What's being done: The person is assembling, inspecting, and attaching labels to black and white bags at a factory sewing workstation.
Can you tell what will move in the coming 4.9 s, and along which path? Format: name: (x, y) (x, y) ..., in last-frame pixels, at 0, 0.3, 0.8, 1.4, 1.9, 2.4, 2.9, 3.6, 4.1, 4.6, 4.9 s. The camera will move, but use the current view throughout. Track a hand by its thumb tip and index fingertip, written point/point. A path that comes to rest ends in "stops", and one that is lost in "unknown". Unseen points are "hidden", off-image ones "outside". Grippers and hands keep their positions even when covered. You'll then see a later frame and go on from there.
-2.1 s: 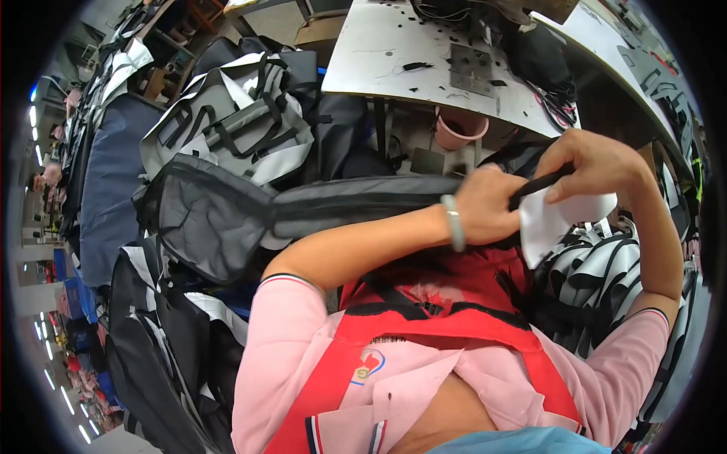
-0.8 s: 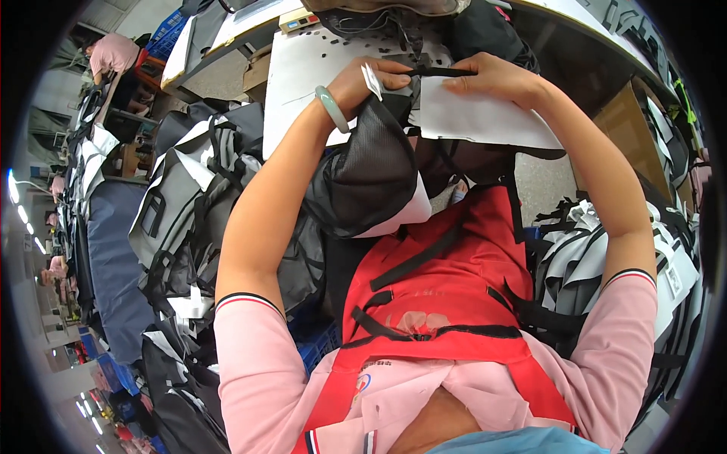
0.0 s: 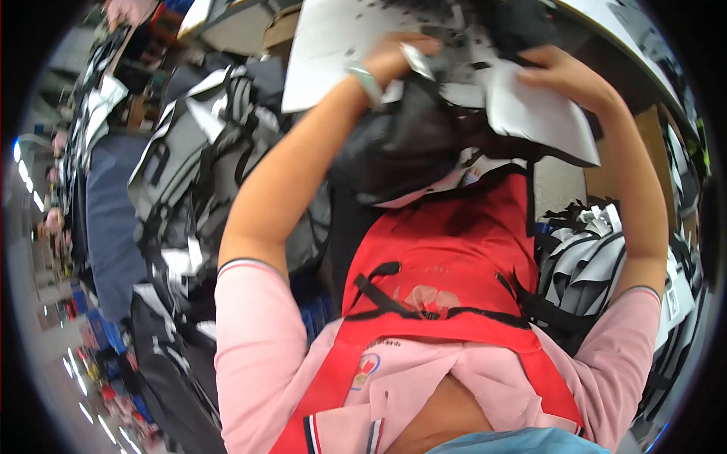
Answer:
gray bag panel with white lining: (534, 125) (563, 171) (517, 186) (519, 212) (547, 168) (544, 138) (536, 128) (543, 143) (635, 270) hidden (604, 445)
black mesh pocket bag panel: (398, 148) (426, 174) (382, 131) (453, 189) (488, 150) (476, 141) (470, 132) (473, 126) (623, 156) hidden hidden
gray bag panel with straps and label: hidden hidden hidden (342, 262) (392, 150) (383, 131) (382, 129) (381, 120) (385, 252) (403, 226) (415, 224)
left hand: (437, 46)/(438, 48) (375, 126)/(380, 117) (343, 140)/(333, 140) (446, 195)/(470, 159) (469, 82)/(471, 80) (460, 48)/(456, 46) (452, 37)/(449, 33) (428, 17)/(427, 17) (420, 237)/(418, 228) (444, 221)/(438, 214) (454, 224)/(447, 216)
right hand: (519, 74)/(523, 57) (539, 146)/(549, 142) (498, 163)/(506, 154) (509, 181)/(507, 158) (528, 124)/(528, 124) (517, 88)/(509, 88) (508, 71)/(504, 75) (526, 77)/(525, 79) unknown

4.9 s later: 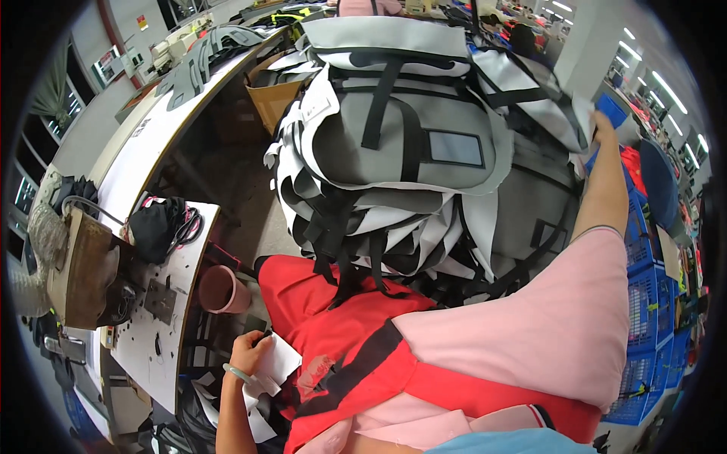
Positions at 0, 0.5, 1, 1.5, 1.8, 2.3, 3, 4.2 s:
gray bag panel with straps and label: (267, 369) (278, 370) (249, 381) (263, 377) (243, 372) (213, 327) (227, 447) (189, 293)
black mesh pocket bag panel: hidden hidden (212, 425) (212, 425) (212, 425) hidden hidden (203, 390)
left hand: (269, 340)/(267, 342) (271, 336)/(267, 337) (233, 395)/(223, 391) (267, 425)/(268, 427) (233, 396)/(212, 395) (215, 451)/(207, 447) outside (151, 315)/(152, 311)
right hand: (587, 98)/(587, 97) (539, 52)/(543, 44) (176, 195)/(166, 209) (275, 426)/(259, 419) (270, 414)/(260, 411) (211, 257)/(207, 258) (194, 373)/(189, 369) (152, 299)/(155, 292)

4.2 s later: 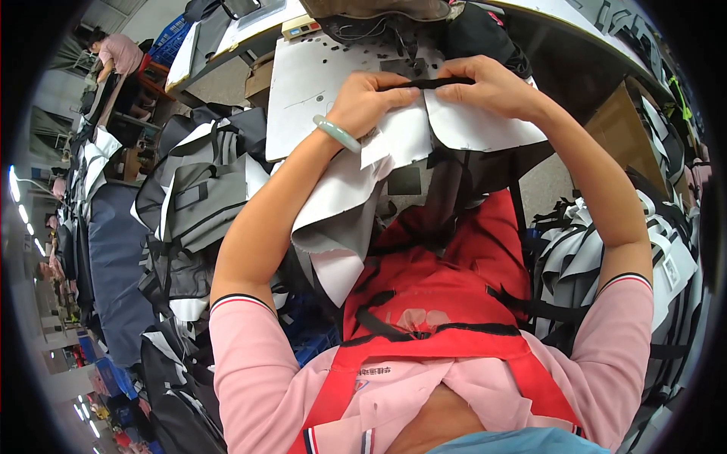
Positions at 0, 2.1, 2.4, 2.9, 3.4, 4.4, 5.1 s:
gray bag panel with straps and label: (477, 153) (502, 200) (476, 225) (455, 252) (487, 193) (477, 151) (475, 163)
black mesh pocket bag panel: (346, 204) (394, 242) (364, 254) (391, 214) (422, 190) (415, 158) (412, 175)
gray zippered bag panel: hidden hidden hidden (239, 223) (358, 185) (367, 155) (365, 152)
left hand: (413, 96)/(412, 91) (281, 254)/(287, 250) (289, 233)/(286, 234) (378, 203)/(350, 209) (410, 123)/(408, 129) (406, 69)/(406, 71) (407, 78)/(408, 82)
right hand: (442, 96)/(448, 93) (480, 192)/(479, 178) (480, 230)/(472, 211) (428, 229)/(427, 214) (453, 148)/(451, 133) (439, 86)/(437, 86) (445, 117)/(443, 102)

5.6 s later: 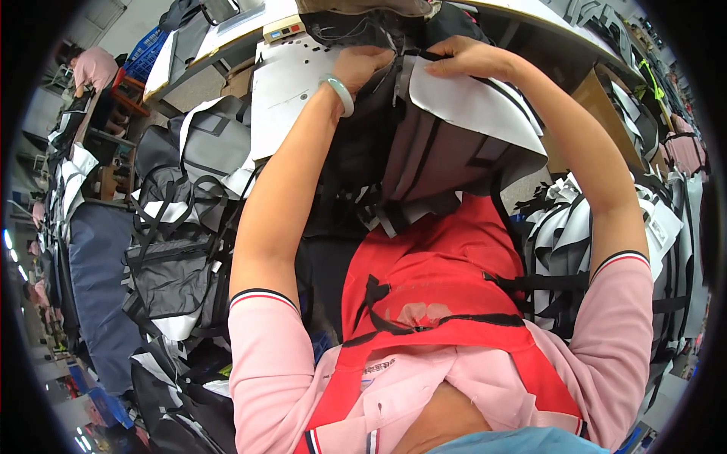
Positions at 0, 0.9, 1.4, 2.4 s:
gray bag panel with straps and label: (466, 136) (537, 174) (658, 372) (625, 289)
black mesh pocket bag panel: (395, 153) (459, 145) hidden hidden
gray zippered bag panel: (358, 136) (316, 215) (358, 201) (377, 224)
left hand: (390, 51)/(391, 55) (336, 161)/(339, 164) (378, 162)/(382, 165) (408, 209)/(409, 208)
right hand: (429, 72)/(427, 68) (539, 69)/(544, 60) unknown

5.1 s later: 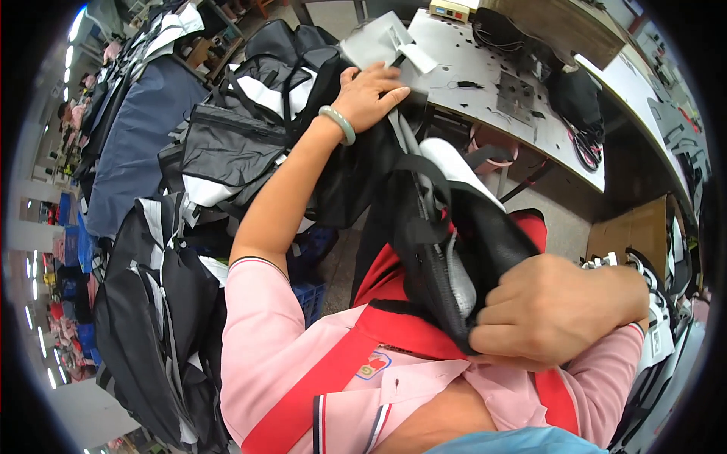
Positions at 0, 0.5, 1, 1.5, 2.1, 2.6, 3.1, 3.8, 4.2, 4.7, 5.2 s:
gray zippered bag panel: (449, 244) (543, 192) (530, 206) (541, 173) (541, 158) (537, 166) (585, 242) (528, 278) (561, 235) (504, 227) (505, 242)
black mesh pocket bag panel: hidden (437, 209) (432, 199) (453, 180) (467, 164) (456, 151) (465, 233) (478, 221) (482, 203) (463, 213) (461, 216)
left hand: (403, 94)/(400, 85) (435, 163)/(429, 161) (506, 142)/(513, 135) (525, 111)/(520, 106) (525, 86)/(521, 87) (515, 69)/(515, 67) (477, 215)/(479, 188) (399, 162)/(424, 163) (432, 212)/(425, 204) (471, 186)/(468, 176) (459, 137)/(467, 123)
right hand: (496, 354)/(508, 339) (543, 149)/(547, 142) (538, 166)/(537, 145) (553, 128)/(548, 131) (549, 103)/(544, 105) (561, 94)/(554, 94) (578, 225)/(582, 188) (503, 269)/(508, 259) (541, 208)/(549, 207) (495, 213)/(502, 198) (492, 226)/(502, 212)

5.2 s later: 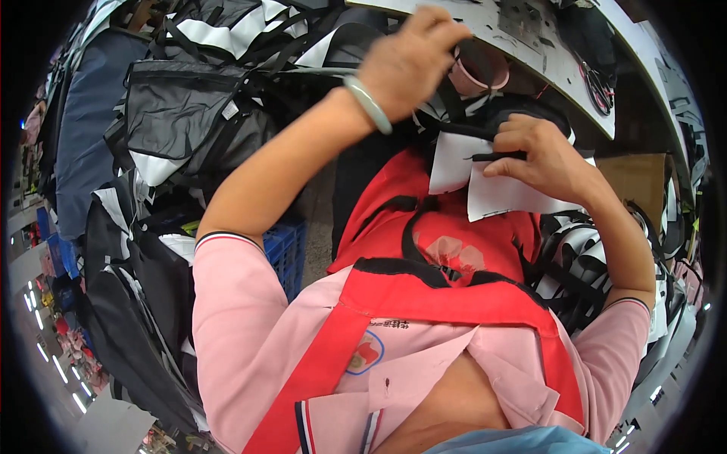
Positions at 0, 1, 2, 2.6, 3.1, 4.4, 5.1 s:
gray zippered bag panel: (511, 193) (585, 199) (587, 110) (581, 103) (583, 102) (565, 90) (565, 129)
black mesh pocket bag panel: (454, 157) (535, 137) (536, 72) (528, 61) (530, 61) (514, 56) (514, 82)
gray and white labeled bag panel: (346, 62) (422, 158) (457, 42) (455, 36) (449, 35) (453, 59) (430, 95)
left hand: (450, 57)/(461, 40) (524, 112)/(516, 90) (526, 13)/(526, 14) outside/(519, 3) outside (516, 28)/(511, 36) (486, 67)/(485, 79)
right hand: (495, 172)/(507, 154) (575, 160)/(579, 128) (582, 54)/(582, 73) (574, 39)/(578, 55) (582, 39)/(586, 56) (555, 20)/(552, 30) (551, 79)/(558, 92)

